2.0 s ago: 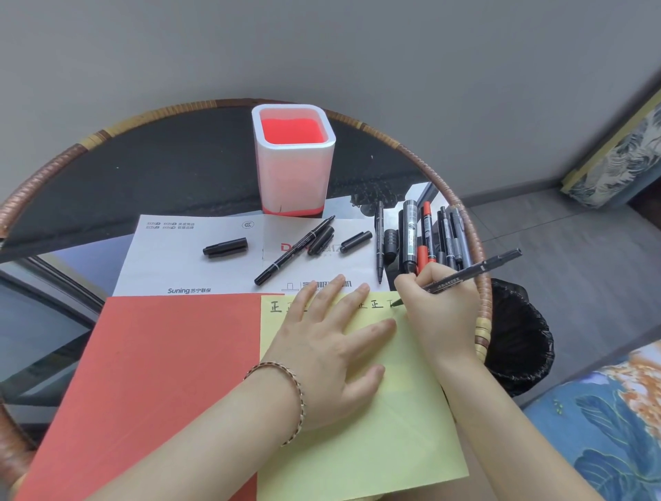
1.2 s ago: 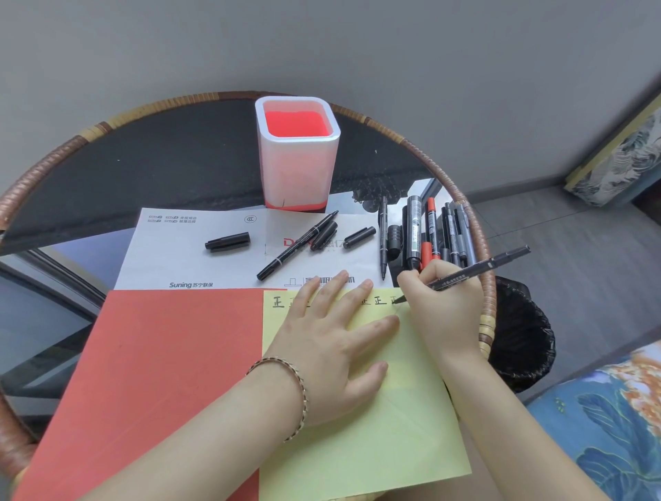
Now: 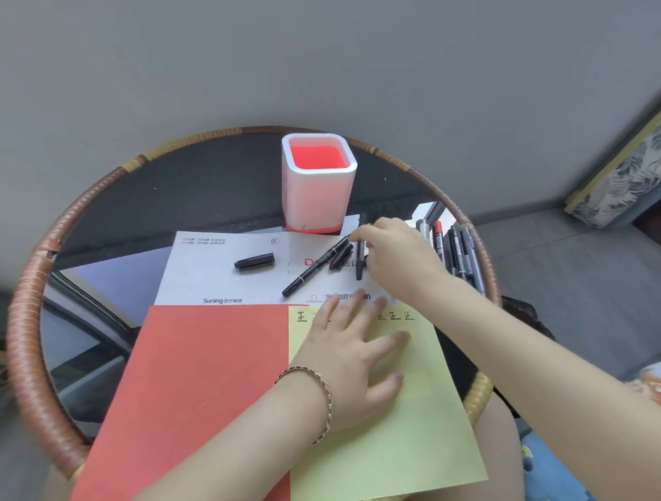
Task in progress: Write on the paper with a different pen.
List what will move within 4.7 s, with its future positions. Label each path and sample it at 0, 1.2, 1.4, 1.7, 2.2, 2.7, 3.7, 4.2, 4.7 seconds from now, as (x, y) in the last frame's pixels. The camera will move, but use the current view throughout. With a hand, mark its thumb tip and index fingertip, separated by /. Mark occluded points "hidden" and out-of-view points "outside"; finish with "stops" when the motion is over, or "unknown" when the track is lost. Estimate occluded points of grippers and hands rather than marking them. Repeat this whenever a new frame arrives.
thin black twin-tip marker: hidden (508, 268) (489, 287) (514, 289) (490, 293) (487, 294) (491, 295) (486, 296) (525, 295)
left hand: (395, 376)/(397, 350) (391, 372)/(394, 347) (392, 372)/(395, 346) (410, 371)/(395, 355) (415, 367)/(414, 338) (414, 369)/(415, 339) (416, 368)/(414, 340) (415, 368)/(416, 339) (414, 368)/(411, 345)
right hand: (381, 243)/(350, 227) (466, 264)/(458, 268) (455, 274)/(447, 284) (485, 263)/(457, 269) (432, 281)/(448, 306) (433, 286)/(446, 309) (439, 290)/(452, 310) (434, 296)/(449, 316) (448, 266)/(465, 290)

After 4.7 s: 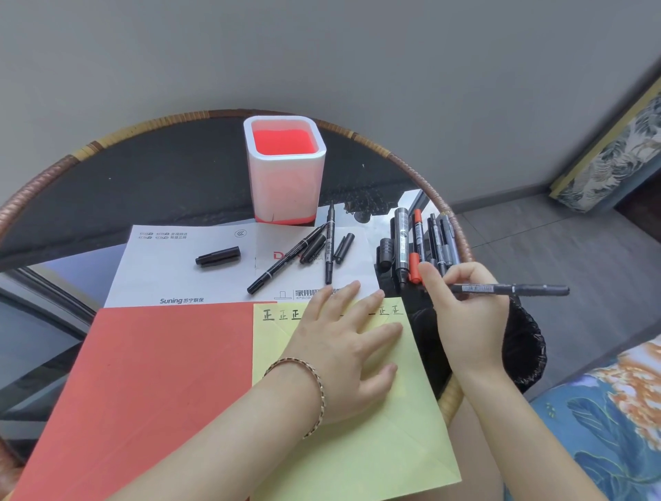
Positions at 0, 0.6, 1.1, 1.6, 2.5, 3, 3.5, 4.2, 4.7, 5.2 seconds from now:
thin black twin-tip marker: (500, 289) (370, 247) (356, 242) stops
thick black and silver marker: (402, 244) (398, 240) (395, 237) (406, 224) (354, 299) (331, 307) (323, 309) (314, 317) (353, 315) (413, 267)
left hand: (388, 366)/(387, 340) (384, 366)/(383, 344) (384, 366)/(384, 346) (371, 348)/(368, 333) (278, 404)/(297, 358) (276, 403)/(293, 359) (276, 403)/(295, 357) (276, 405)/(294, 357) (280, 400)/(295, 360) (286, 389)/(301, 350)
right hand: (423, 258)/(441, 283) (394, 239)/(356, 222) (389, 228)/(387, 213) (402, 224)/(404, 204) (297, 276)/(309, 291) (300, 295)/(311, 321) (296, 298)/(306, 315) (290, 313)/(306, 331) (315, 276)/(333, 297) (411, 273)/(403, 247)

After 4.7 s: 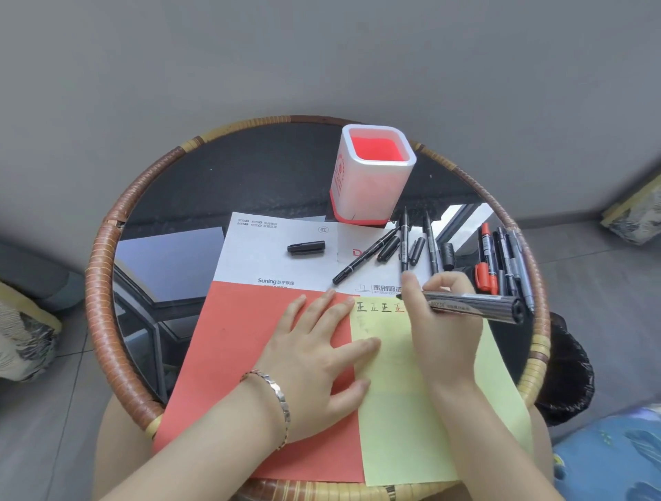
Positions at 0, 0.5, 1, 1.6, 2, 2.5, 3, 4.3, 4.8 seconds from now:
thick black and silver marker: (467, 305) (509, 271) (467, 254) stops
red twin-tip marker: hidden (494, 231) (490, 257) (488, 248) (488, 268) (467, 298) (456, 303) (451, 305) (449, 305)
left hand: (365, 380)/(375, 347) (368, 371)/(380, 339) (369, 374)/(382, 340) (370, 375)/(383, 341) (371, 375)/(383, 345) (373, 374)/(384, 341) (375, 388)/(384, 346) stops
right hand: (403, 272)/(423, 292) (488, 280)/(484, 255) (509, 244)/(487, 223) (485, 235)/(489, 230) (454, 249)/(479, 260) (404, 270)/(408, 284) (401, 287)/(413, 318) (398, 298)/(409, 320) (392, 297)/(404, 324)

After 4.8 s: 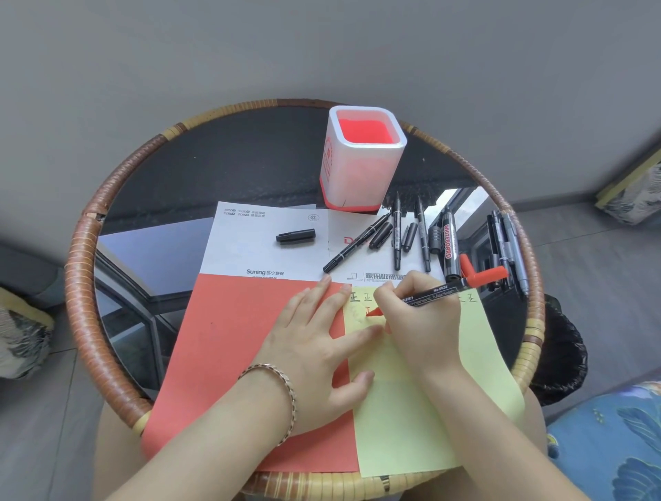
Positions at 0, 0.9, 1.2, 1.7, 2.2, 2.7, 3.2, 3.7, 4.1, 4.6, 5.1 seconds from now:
red twin-tip marker: (438, 292) (501, 274) (534, 242) (491, 254) stops
slim black pen: (504, 247) (504, 247) (504, 247) (504, 247) (508, 234) (512, 282) (457, 286) (450, 290) stops
left hand: (367, 373)/(373, 334) (375, 369)/(365, 346) (376, 366)/(381, 332) (376, 367)/(386, 330) (377, 367)/(388, 331) (378, 367)/(388, 332) (378, 367)/(386, 332) (377, 369)/(384, 333) (378, 368)/(385, 333) (378, 367)/(383, 334) (379, 369)/(387, 330)
right hand: (383, 285)/(395, 312) (454, 252)/(435, 240) (524, 266)/(501, 239) (517, 245)/(506, 234) (499, 228)/(502, 216) (460, 252)/(442, 257) (408, 273)/(418, 302) (399, 280)/(414, 305) (404, 281)/(420, 305) (402, 285)/(422, 307) (399, 287)/(418, 307)

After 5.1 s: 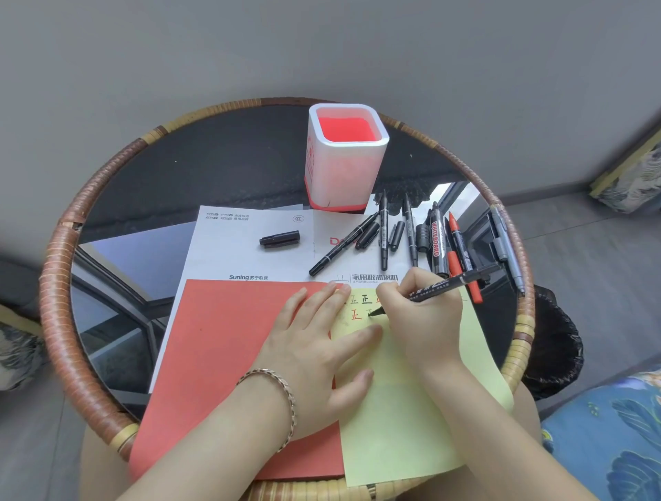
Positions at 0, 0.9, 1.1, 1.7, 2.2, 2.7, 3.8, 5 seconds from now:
slim black pen: (436, 289) (473, 302) (518, 271) (529, 263) stops
grey marker pen: (508, 250) (508, 250) (508, 250) (520, 250) (549, 223) (473, 291) (462, 293) (467, 294)
right hand: (386, 287)/(404, 308) (424, 268)/(416, 257) (479, 265)/(483, 246) (515, 254)/(516, 241) (514, 237)/(507, 242) (396, 265)/(395, 275) (401, 279)/(411, 307) (401, 285)/(416, 312)

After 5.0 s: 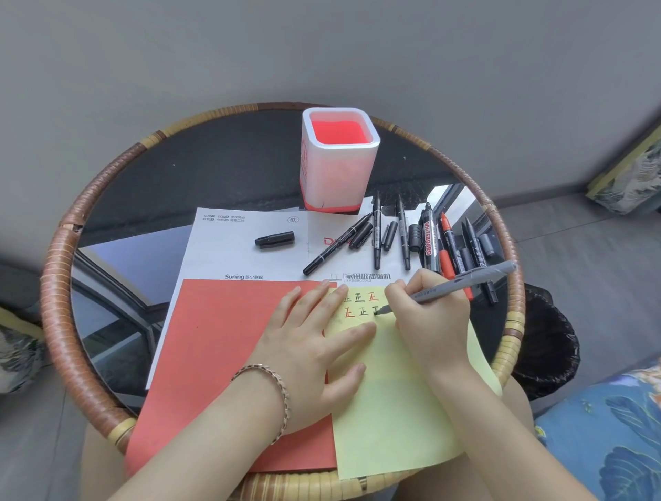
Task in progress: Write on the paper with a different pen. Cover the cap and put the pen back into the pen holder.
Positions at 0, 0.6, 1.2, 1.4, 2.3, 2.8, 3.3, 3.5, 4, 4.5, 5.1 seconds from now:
grey marker pen: (449, 287) (471, 287) (491, 282) (518, 258) (486, 285) (477, 298) (479, 284) (470, 289) (467, 270) (417, 236) (374, 129)
dark grey pen cap: (486, 245) (486, 245) hidden hidden (423, 266) (341, 284) (346, 289) (355, 298) (368, 279) (339, 244) hidden
left hand: (358, 365)/(369, 329) (356, 365)/(366, 334) (374, 364)/(383, 331) (374, 364)/(386, 333) (372, 338)/(380, 285) (357, 282)/(363, 277) (356, 295)/(368, 288) (366, 304)/(386, 294) (398, 293)/(410, 270) (354, 252)/(367, 242) (340, 231)/(350, 228)
right hand: (392, 283)/(407, 309) (414, 281)/(423, 306) (458, 240)/(447, 227) (496, 259)/(483, 242) (427, 276)/(438, 266) (425, 247)/(390, 250) (456, 235)/(400, 277) (451, 245)/(393, 283) (424, 249)/(413, 284) (411, 227)/(417, 240) (386, 125)/(383, 107)

